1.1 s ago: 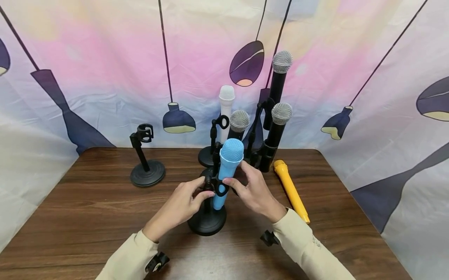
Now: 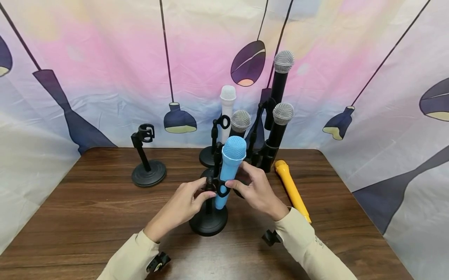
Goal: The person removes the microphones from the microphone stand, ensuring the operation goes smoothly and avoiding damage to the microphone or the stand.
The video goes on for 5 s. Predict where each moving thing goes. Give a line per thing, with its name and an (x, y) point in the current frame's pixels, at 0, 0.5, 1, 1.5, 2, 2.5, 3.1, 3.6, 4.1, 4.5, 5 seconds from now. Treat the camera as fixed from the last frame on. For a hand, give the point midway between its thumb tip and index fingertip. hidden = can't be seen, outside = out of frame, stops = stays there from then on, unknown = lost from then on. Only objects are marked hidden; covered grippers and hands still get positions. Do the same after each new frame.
light blue microphone: (229, 169) (230, 167) (229, 164) (230, 163) (230, 163) (231, 162) (231, 160) (233, 157) (233, 156) (234, 154) (233, 150)

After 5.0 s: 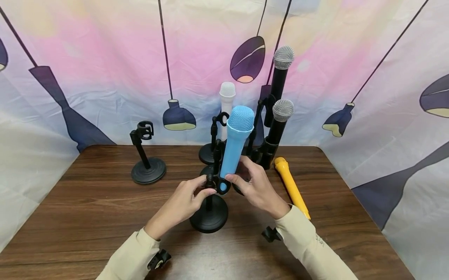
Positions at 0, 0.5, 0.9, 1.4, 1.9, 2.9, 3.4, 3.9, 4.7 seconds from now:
light blue microphone: (233, 148) (234, 144) (235, 144) (235, 142) (237, 140) (240, 132) (246, 124) (254, 130) (271, 144)
black round-base microphone stand: (209, 204) (210, 203) (209, 204) (209, 204) (210, 204) (210, 204) (210, 205) (207, 204) (185, 203)
left hand: (210, 189) (210, 189) (211, 190) (210, 191) (211, 190) (210, 191) (210, 192) (207, 192) (183, 190)
right hand: (222, 168) (222, 169) (221, 172) (221, 171) (222, 167) (224, 165) (229, 159) (240, 163) (263, 176)

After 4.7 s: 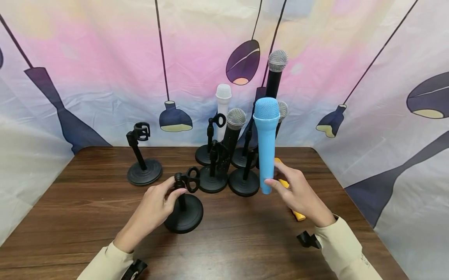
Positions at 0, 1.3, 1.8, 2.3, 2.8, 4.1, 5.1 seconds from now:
light blue microphone: (267, 144) (301, 156) (301, 163) (300, 173) (299, 179) (298, 185) (298, 184)
black round-base microphone stand: (182, 203) (144, 200) (134, 197) (128, 195) (126, 193) (124, 191) (125, 189)
left hand: (179, 191) (134, 184) (123, 183) (116, 180) (112, 178) (113, 176) (148, 210)
right hand: (259, 176) (293, 181) (298, 183) (300, 189) (301, 194) (299, 199) (300, 192)

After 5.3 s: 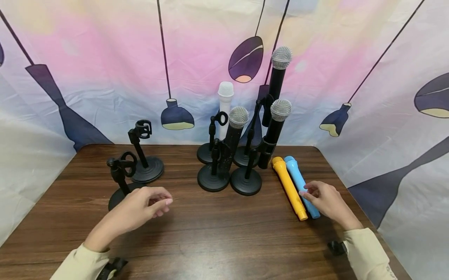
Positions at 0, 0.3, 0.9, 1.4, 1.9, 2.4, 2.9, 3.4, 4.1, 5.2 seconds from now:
black microphone with silver mesh head: (232, 140) (232, 140) (232, 140) (232, 140) (231, 139) (229, 144) (227, 152) (224, 155) (222, 161) (221, 164)
black round-base microphone stand: (214, 166) (214, 166) (214, 166) (214, 166) (214, 167) (212, 173) (210, 180) (208, 187) (204, 194) (204, 198)
left hand: (167, 204) (187, 191) (204, 159) (211, 150) (213, 152) (211, 156) (208, 162) (207, 169) (204, 178) (203, 184)
right hand: (297, 192) (285, 192) (253, 192) (233, 185) (229, 177) (226, 165) (223, 154) (218, 155) (214, 161) (214, 165)

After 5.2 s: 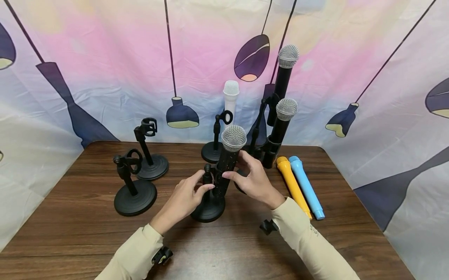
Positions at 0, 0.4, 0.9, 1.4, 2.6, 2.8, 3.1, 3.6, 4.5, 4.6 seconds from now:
black microphone with silver mesh head: (226, 163) (226, 160) (228, 158) (228, 158) (230, 153) (230, 152) (231, 149) (231, 148) (233, 145) (233, 145)

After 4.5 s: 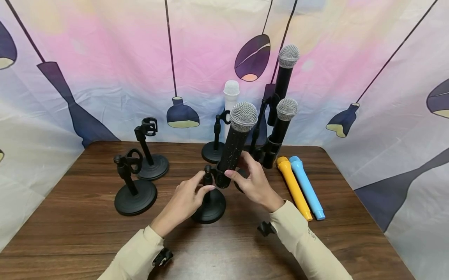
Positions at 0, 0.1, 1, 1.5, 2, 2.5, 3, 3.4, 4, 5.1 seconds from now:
black microphone with silver mesh head: (234, 145) (234, 145) (236, 142) (238, 140) (239, 138) (239, 137) (243, 136) (241, 135) (240, 130) (239, 125)

